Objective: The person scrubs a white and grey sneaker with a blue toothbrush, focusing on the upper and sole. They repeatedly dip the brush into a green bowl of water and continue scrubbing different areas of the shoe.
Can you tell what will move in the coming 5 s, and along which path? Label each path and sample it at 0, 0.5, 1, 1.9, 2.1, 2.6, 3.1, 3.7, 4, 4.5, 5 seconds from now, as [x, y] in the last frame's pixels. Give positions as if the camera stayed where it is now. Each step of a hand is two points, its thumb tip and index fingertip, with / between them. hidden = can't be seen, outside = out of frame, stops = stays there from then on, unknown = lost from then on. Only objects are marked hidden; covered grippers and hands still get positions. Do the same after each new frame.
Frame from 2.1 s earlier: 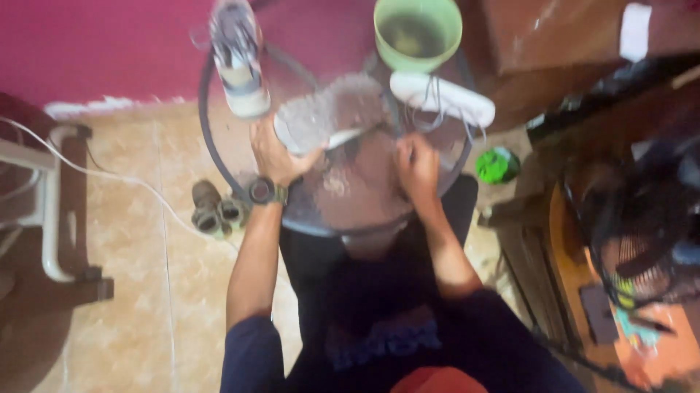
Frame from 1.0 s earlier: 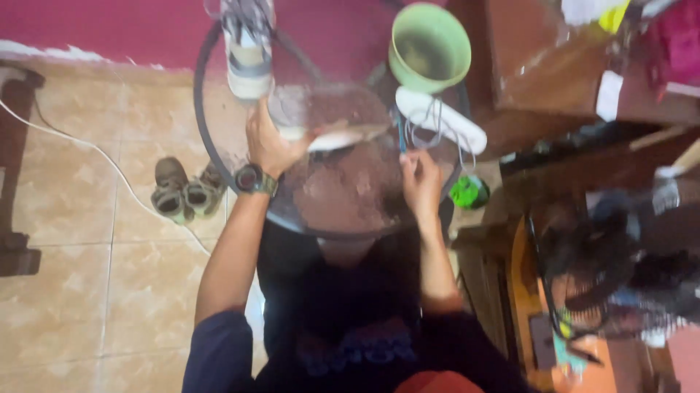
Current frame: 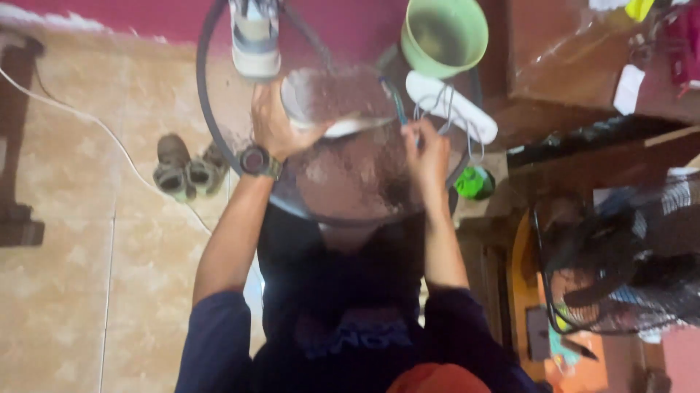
white and grey sneaker: [338, 102] [345, 104] [344, 105] [349, 103] [352, 106] [354, 109] [356, 108] [360, 108] [360, 110] stops
blue toothbrush: [399, 108] [391, 121] [412, 147] [411, 117] [415, 116] [420, 113] [382, 116] [407, 117] [383, 114] [417, 107] [424, 112]
left hand: [332, 125]/[289, 78] [334, 134]/[295, 88] [336, 135]/[297, 91] [341, 136]/[303, 92] [343, 136]/[306, 95] [344, 141]/[308, 101] [346, 141]/[311, 99] [347, 140]/[313, 100] [349, 142]/[316, 99] stops
right hand: [405, 130]/[405, 132] [397, 144]/[398, 143] [419, 167]/[421, 166] [421, 121]/[422, 119] [424, 116]/[428, 117] [431, 117]/[436, 117] [393, 115]/[399, 113] [415, 120]/[422, 115] [393, 115]/[401, 113] [425, 113]/[433, 108] [431, 116]/[435, 115]

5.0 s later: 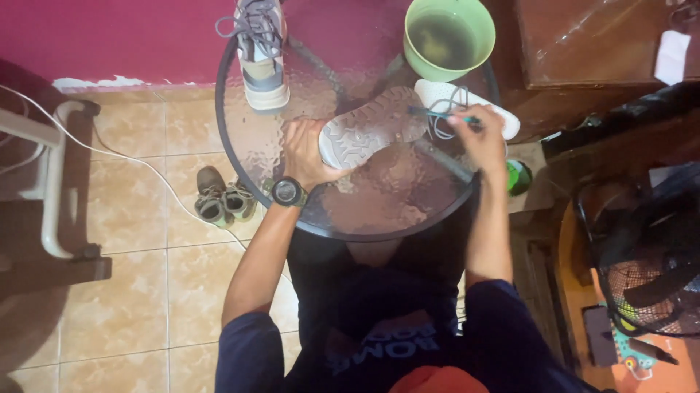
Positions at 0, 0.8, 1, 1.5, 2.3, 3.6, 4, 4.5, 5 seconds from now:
blue toothbrush: [441, 115] [434, 103] [375, 127] [370, 129] [355, 135] [381, 123] [422, 102] [417, 105] [391, 127]
right hand: [448, 118]/[453, 116] [445, 107]/[450, 100] [385, 124]/[391, 117] [382, 120]/[388, 113] [367, 130]/[371, 120] [393, 121]/[397, 111] [427, 101]/[432, 97] [426, 105]/[429, 101] [400, 125]/[405, 115]

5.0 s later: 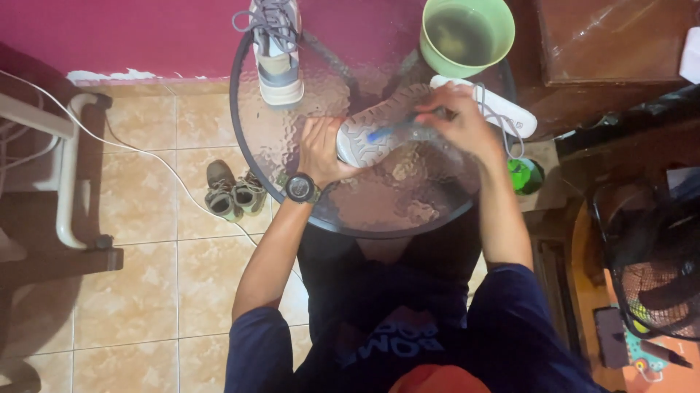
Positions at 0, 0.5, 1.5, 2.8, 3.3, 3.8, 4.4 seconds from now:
blue toothbrush: [402, 124] [402, 132] [435, 111] [443, 123] [458, 115] [454, 112] [418, 121]
right hand: [412, 122]/[417, 112] [408, 130]/[412, 120] [440, 114]/[446, 107] [452, 133]/[454, 134] [466, 124]/[468, 125] [458, 117]/[464, 114] [427, 122]/[435, 120]

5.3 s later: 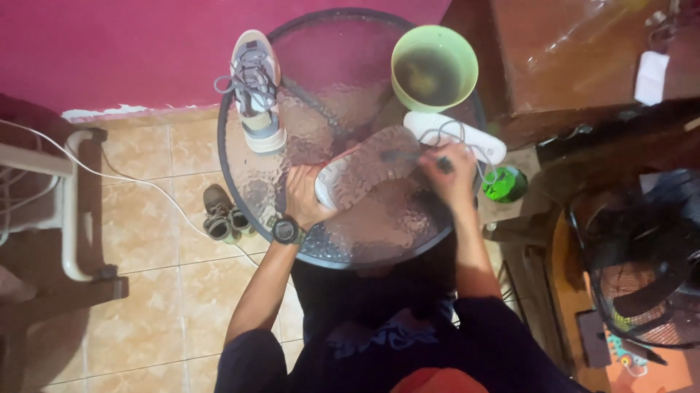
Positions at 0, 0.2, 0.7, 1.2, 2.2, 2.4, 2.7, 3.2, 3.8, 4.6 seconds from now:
blue toothbrush: [413, 157] [411, 160] [405, 158] [414, 164] [433, 149] [435, 156] [431, 157] [433, 154] [428, 162] [424, 160]
left hand: [350, 194]/[323, 171] [350, 192]/[321, 162] [349, 194]/[320, 154] stops
right hand: [419, 158]/[429, 157] [417, 159]/[429, 156] [409, 160]/[417, 158] [420, 166]/[428, 166] [443, 157]/[450, 157] [448, 168]/[451, 167] [439, 177]/[440, 177] [442, 175]/[442, 177] [435, 184]/[437, 184] [431, 184]/[432, 184]

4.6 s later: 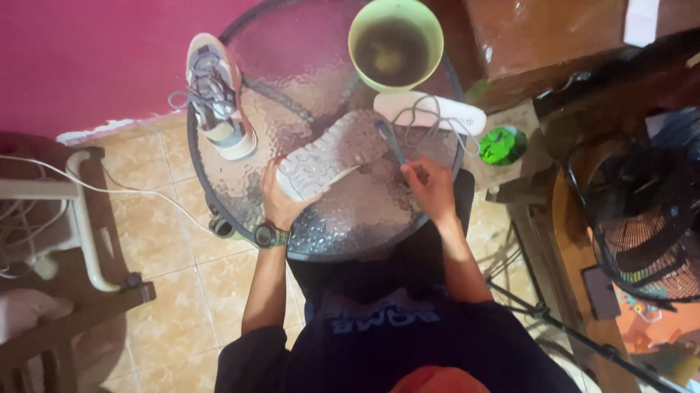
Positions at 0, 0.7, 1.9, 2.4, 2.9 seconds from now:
blue toothbrush: [394, 145] [393, 150] [406, 152] [401, 157] [385, 166]
right hand: [404, 169]/[406, 168] [404, 170]/[407, 170] [416, 174]/[418, 174] [414, 179]/[415, 179] [399, 186]/[401, 181]

